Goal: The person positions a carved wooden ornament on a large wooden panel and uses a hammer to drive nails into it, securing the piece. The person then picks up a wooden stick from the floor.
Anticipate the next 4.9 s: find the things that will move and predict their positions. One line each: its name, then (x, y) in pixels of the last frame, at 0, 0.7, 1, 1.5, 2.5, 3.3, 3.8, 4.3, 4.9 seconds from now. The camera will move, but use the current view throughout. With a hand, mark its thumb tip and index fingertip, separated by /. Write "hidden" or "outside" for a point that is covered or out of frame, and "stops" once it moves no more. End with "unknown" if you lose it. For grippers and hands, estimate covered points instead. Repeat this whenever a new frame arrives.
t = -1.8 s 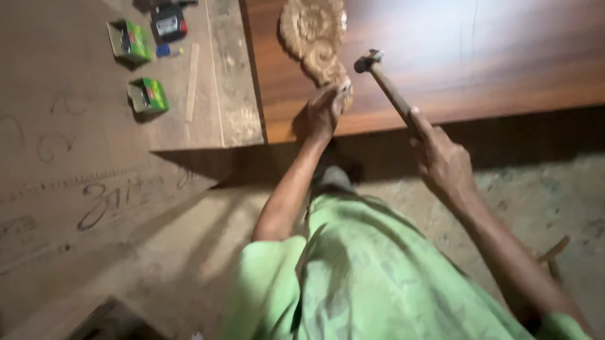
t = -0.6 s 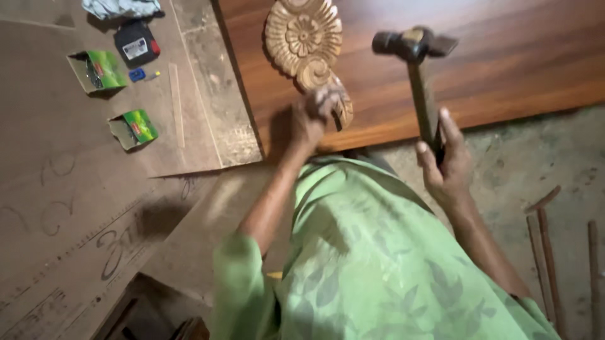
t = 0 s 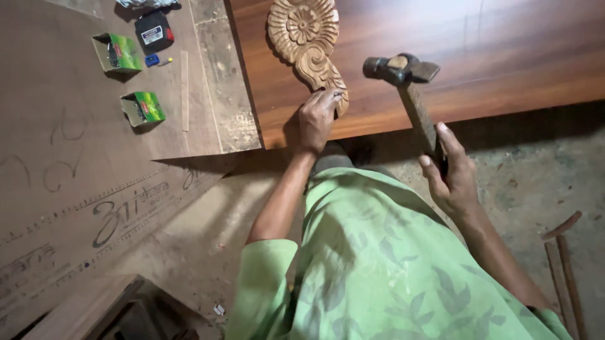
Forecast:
wooden-handled hammer: (417, 113) (447, 118) (385, 127) (409, 89) (366, 35) (412, 0) (375, 22) (371, 20) (391, 14)
thin metal nail punch: (337, 95) (338, 96) (340, 105) (314, 15) (324, 17) (318, 11) (325, 15) (329, 12) (323, 15)
left hand: (336, 102)/(337, 93) (339, 103)/(340, 94) (343, 110)/(340, 101) (315, 19)/(316, 13) (316, 30)/(322, 15) (319, 22)/(315, 6) (318, 27)/(320, 6) (321, 29)/(322, 14) (322, 24)/(320, 9)
right hand: (424, 159)/(441, 127) (450, 161)/(449, 152) (416, 164)/(409, 135) (420, 132)/(434, 98) (400, 73)/(395, 46) (417, 61)/(431, 20) (397, 71)/(401, 34) (406, 66)/(406, 33) (410, 68)/(416, 28)

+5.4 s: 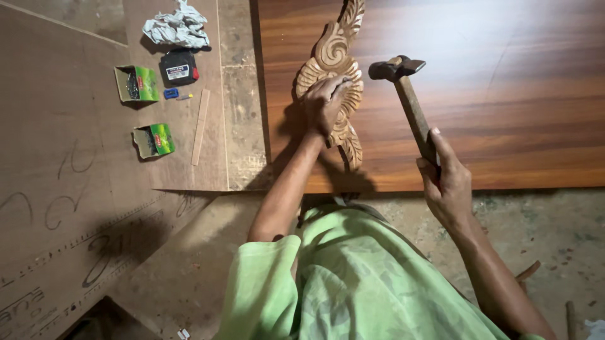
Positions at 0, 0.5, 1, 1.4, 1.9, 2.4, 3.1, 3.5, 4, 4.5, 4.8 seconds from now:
wooden-handled hammer: (414, 115) (401, 115) (513, 104) (406, 104) (414, 111) (394, 103) (348, 103) (383, 77) (458, 82) (380, 74) (359, 96)
thin metal nail punch: (346, 80) (348, 81) (348, 82) (323, 76) (292, 69) (311, 84) stops
left hand: (347, 85)/(344, 77) (344, 86)/(344, 77) (349, 87)/(345, 80) (344, 88)/(347, 78) (298, 73)/(298, 66) (308, 87)/(307, 77) (300, 88)/(307, 84) (307, 88)/(307, 76) stops
right hand: (420, 159)/(436, 129) (413, 155)/(423, 125) (442, 142)/(440, 139) (426, 150)/(434, 120) (414, 156)/(430, 122) (400, 149)/(412, 116) (379, 134)/(369, 111) (394, 119)/(394, 99) (399, 128)/(397, 99) (393, 123)/(400, 92) (386, 132)/(389, 108)

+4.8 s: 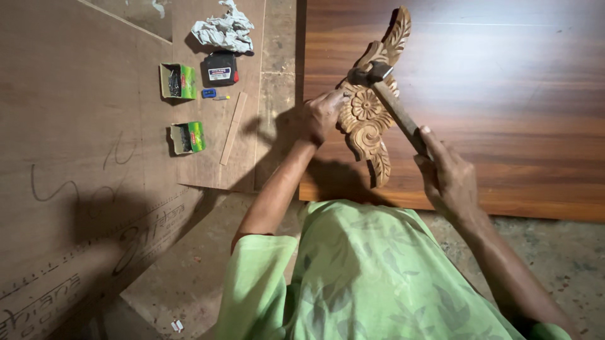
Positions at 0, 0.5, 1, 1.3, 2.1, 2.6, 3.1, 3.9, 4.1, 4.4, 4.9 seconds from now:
wooden-handled hammer: (401, 117) (390, 126) (504, 103) (399, 119) (393, 100) (382, 122) (458, 37) (423, 201) (411, 199) (412, 189) (433, 66)
thin metal nail punch: (345, 94) (347, 94) (342, 92) (344, 93) (343, 84) hidden hidden (369, 159) (369, 162) hidden hidden
left hand: (343, 100)/(345, 87) (340, 97)/(343, 89) (343, 96)/(343, 88) (342, 102)/(343, 91) (342, 101)/(343, 93) (328, 108)/(334, 106) (354, 83)/(359, 73) (365, 163)/(368, 151) (368, 163)/(374, 148) (367, 148)/(365, 140) (384, 114)/(381, 107)
right hand: (423, 154)/(430, 131) (413, 161)/(409, 131) (467, 155)/(472, 159) (416, 157)/(422, 134) (417, 155)/(417, 125) (407, 160)/(404, 130) (449, 100)/(467, 71) (438, 227)/(433, 204) (427, 221)/(418, 199) (429, 211)/(423, 187) (439, 79)/(442, 51)

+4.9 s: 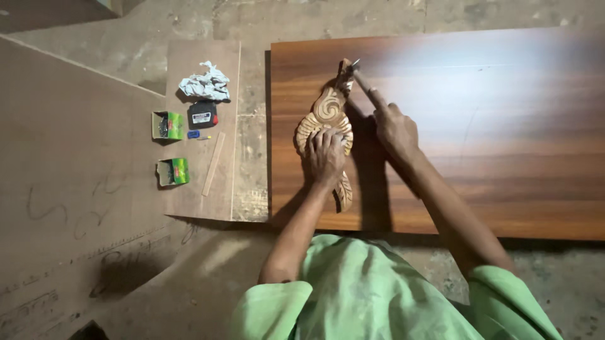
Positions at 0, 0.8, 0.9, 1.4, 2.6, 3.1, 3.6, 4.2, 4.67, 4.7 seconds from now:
wooden-handled hammer: (374, 99) (396, 230) (400, 221) (401, 214) (422, 265) (425, 256) (419, 253) (420, 248) (424, 208) (421, 206)
left hand: (342, 142)/(338, 135) (340, 140)/(338, 133) (339, 140)/(335, 131) (335, 140)/(333, 132) (316, 176)/(309, 171) (313, 176)/(303, 174) (317, 175)/(307, 172) (320, 174)/(312, 172) (312, 189)/(307, 190) (313, 189)/(308, 190)
right hand: (382, 109)/(379, 87) (399, 233)/(378, 218) (399, 228)/(378, 213) (398, 221)/(379, 203) (427, 270)/(403, 252) (428, 270)/(407, 245) (420, 267)/(404, 243) (423, 259)/(406, 237) (440, 225)/(430, 201) (436, 224)/(426, 200)

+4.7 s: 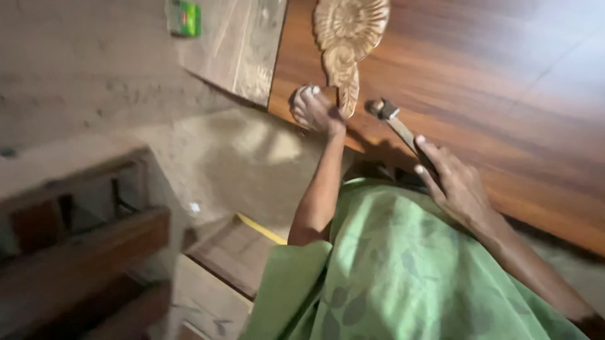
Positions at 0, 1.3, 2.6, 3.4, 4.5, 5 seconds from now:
wooden-handled hammer: (414, 144) (392, 110) (491, 140) outside outside outside
thin metal nail punch: hidden hidden hidden (246, 16) outside outside
left hand: (316, 87)/(312, 86) (316, 87)/(313, 86) (319, 86)/(317, 85) (245, 18)/(242, 7) outside (235, 4)/outside
right hand: (420, 169)/(422, 138) (427, 125)/(389, 107) (486, 159)/(503, 133) outside (523, 34)/(547, 4) (518, 33)/(540, 6)

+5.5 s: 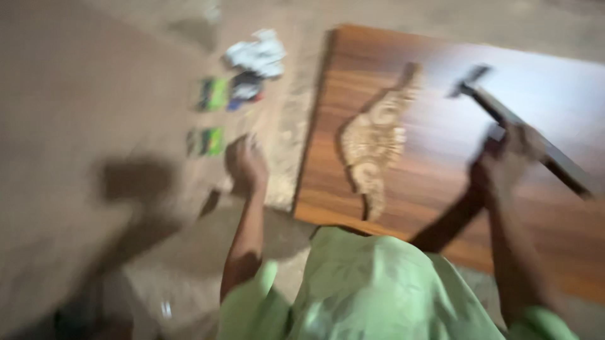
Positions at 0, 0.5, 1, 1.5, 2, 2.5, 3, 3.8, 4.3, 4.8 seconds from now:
wooden-handled hammer: (515, 127) (529, 111) (521, 83) (521, 83) (521, 83) (521, 83) (538, 86) outside outside outside
flat pale wooden strip: (248, 143) (248, 143) (250, 141) (296, 145) (282, 139) (282, 139) hidden hidden hidden hidden
left hand: (256, 144)/(253, 135) (260, 171)/(259, 163) (253, 157)/(240, 147) (296, 159)/(284, 148) (359, 186)/(355, 172) (465, 239)/(471, 229) (508, 94)/(533, 67) outside outside outside
right hand: (497, 142)/(510, 130) (511, 107)/(517, 99) (485, 132)/(496, 114) (466, 197)/(484, 183) (472, 201)/(484, 192) outside/(525, 336) outside outside outside outside

